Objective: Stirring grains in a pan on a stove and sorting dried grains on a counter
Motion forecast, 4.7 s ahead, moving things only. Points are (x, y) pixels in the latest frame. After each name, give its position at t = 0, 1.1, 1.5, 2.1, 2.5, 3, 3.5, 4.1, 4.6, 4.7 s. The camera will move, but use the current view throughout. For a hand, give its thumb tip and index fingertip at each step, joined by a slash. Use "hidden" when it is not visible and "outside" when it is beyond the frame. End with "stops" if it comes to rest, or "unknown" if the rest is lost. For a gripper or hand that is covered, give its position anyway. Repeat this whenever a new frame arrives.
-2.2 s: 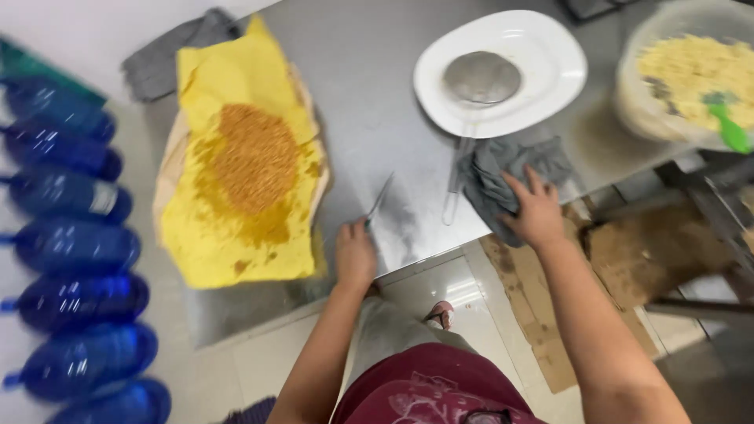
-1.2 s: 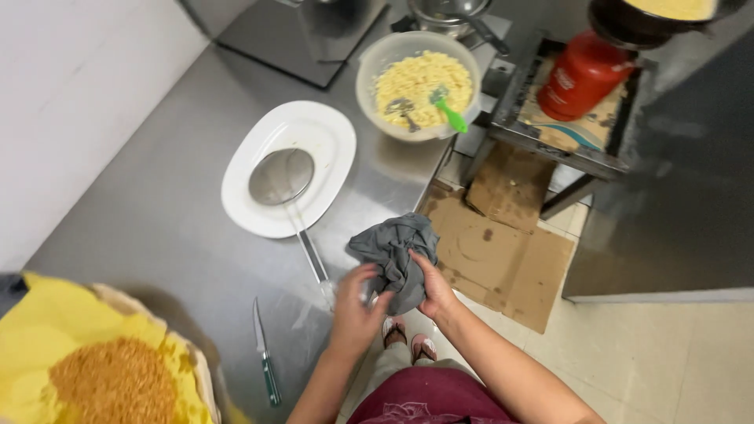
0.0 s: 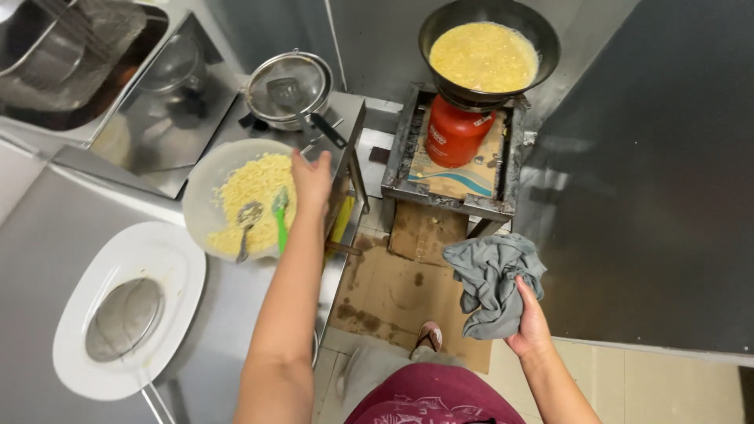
gray cloth: (495, 280) (516, 148) (533, 143) (544, 136) (539, 108) (529, 108) stops
dark gray slotted spatula: (299, 110) (321, 75) (421, 57) (448, 83) (455, 88) (455, 86) (441, 74) (474, 52) (451, 59) (446, 61)
left hand: (325, 152)/(294, 150) (316, 91)/(318, 86) (405, 89)/(405, 78) (426, 81)/(428, 81) (428, 86)/(434, 83) (430, 82)/(434, 82) (414, 65)/(416, 71) (451, 58)/(453, 62) (432, 63)/(432, 67) (426, 63)/(427, 69)
right hand: (516, 277)/(500, 272) (538, 133)/(519, 145) (555, 125)/(540, 141) (576, 126)/(555, 132) (567, 98)/(543, 103) (525, 93)/(549, 98) (528, 103)/(543, 103) stops

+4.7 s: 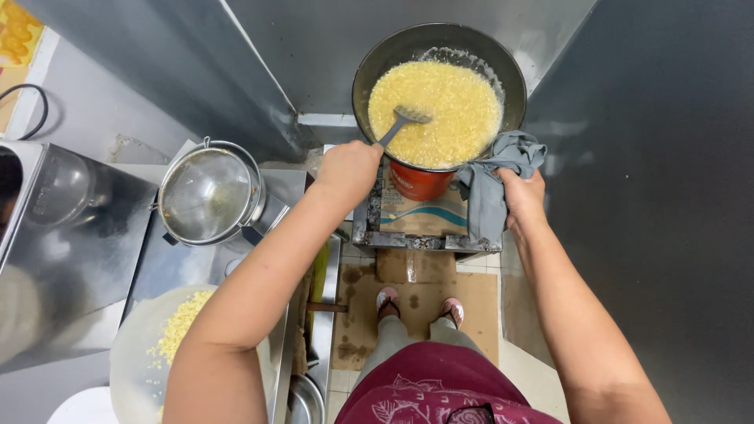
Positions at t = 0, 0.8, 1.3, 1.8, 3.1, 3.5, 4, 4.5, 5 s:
dark gray slotted spatula: (392, 131) (395, 153) (420, 109) (435, 129) (404, 140) (402, 133) (401, 144) (407, 155) (424, 157)
left hand: (366, 158)/(369, 162) (366, 173)/(367, 177) (401, 137)/(402, 140) (411, 156)/(414, 157) (388, 176)/(388, 173) (390, 170)/(391, 169) (399, 182)/(395, 185) (407, 198)/(404, 200) (417, 197)/(418, 194)

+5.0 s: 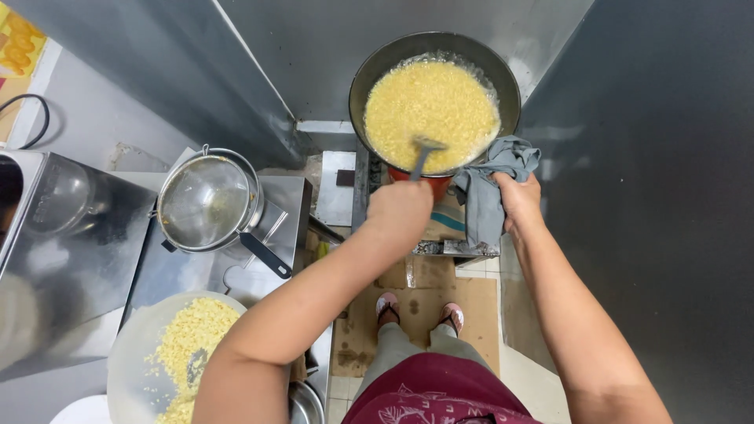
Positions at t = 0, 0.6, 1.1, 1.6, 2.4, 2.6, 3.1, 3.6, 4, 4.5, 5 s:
dark gray slotted spatula: (419, 163) (427, 137) (415, 132) (406, 135) (435, 143) (398, 147) (402, 155) (411, 161) (408, 149) (389, 145) (414, 139)
left hand: (413, 202)/(414, 199) (411, 175)/(412, 166) (403, 170)/(403, 157) (399, 175)/(399, 169) (419, 183)/(421, 172) (398, 184)/(398, 186) (402, 196)/(401, 201) (410, 203)/(407, 195) (408, 192)/(404, 186) (351, 163)/(350, 172) (388, 169)/(390, 174)

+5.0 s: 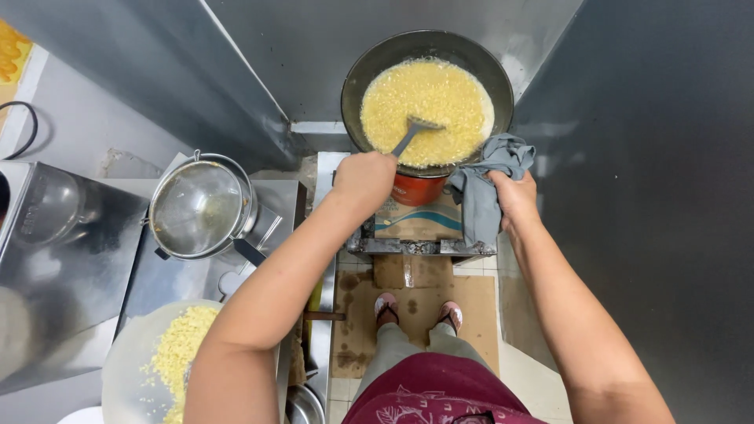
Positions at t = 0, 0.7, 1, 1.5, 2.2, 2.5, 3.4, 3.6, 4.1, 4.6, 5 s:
dark gray slotted spatula: (405, 140) (427, 127) (416, 155) (364, 152) (400, 167) (415, 157) (397, 154) (406, 139) (377, 136) (372, 165) (384, 153)
left hand: (380, 171)/(382, 175) (406, 161)/(407, 161) (382, 177)/(383, 185) (330, 174)/(323, 178) (369, 183)/(366, 187) (388, 179)/(387, 187) (371, 181)/(374, 191) (387, 171)/(388, 178) (364, 175)/(365, 183) (334, 182)/(332, 198) (366, 188)/(366, 194)

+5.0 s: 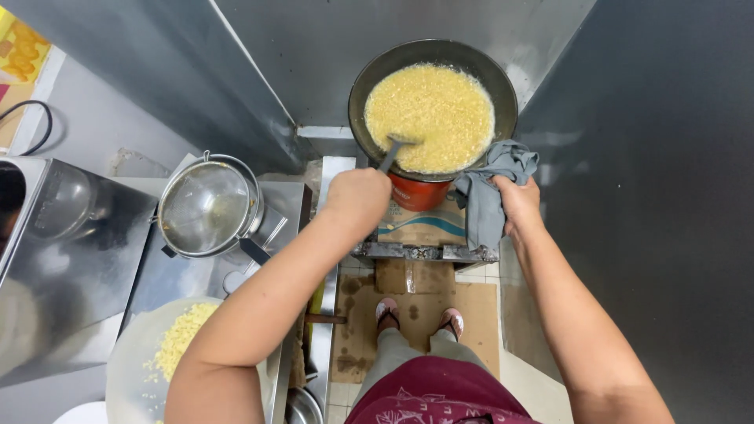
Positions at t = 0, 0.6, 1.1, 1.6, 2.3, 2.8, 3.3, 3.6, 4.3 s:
dark gray slotted spatula: (390, 157) (426, 155) (430, 147) (415, 137) (425, 166) (438, 153) (432, 142) (427, 169) (409, 138)
left hand: (371, 190)/(371, 197) (408, 192)/(408, 190) (414, 186)/(413, 177) (404, 176)/(402, 162) (421, 208)/(420, 207) (424, 194)/(425, 200) (416, 175)/(414, 178) (423, 209)/(420, 215) (403, 175)/(399, 169)

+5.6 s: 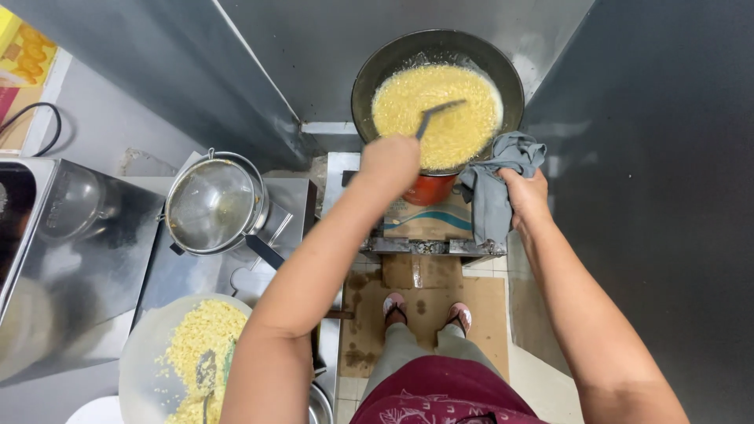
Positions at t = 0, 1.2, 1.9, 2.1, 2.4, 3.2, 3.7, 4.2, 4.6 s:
gray cloth: (498, 180) (522, 206) (460, 265) (439, 253) (430, 230) (437, 263) (439, 263) (426, 270) (421, 271)
dark gray slotted spatula: (423, 124) (394, 137) (384, 142) (385, 143) (416, 155) (448, 188) (449, 190) (427, 189) (412, 185)
left hand: (409, 156)/(407, 164) (372, 184)/(372, 176) (369, 199)/(367, 192) (363, 198)/(376, 199) (395, 233)/(398, 230) (442, 328)/(444, 311) (454, 333)/(451, 316) (423, 334)/(431, 331) (423, 315)/(417, 325)
right hand: (497, 171)/(515, 162) (520, 190)/(529, 196) (471, 260)/(462, 261) (456, 254)/(446, 254) (437, 227)/(419, 223) (461, 238)/(459, 225) (442, 246)/(448, 223) (434, 258)/(434, 235) (420, 275)/(425, 245)

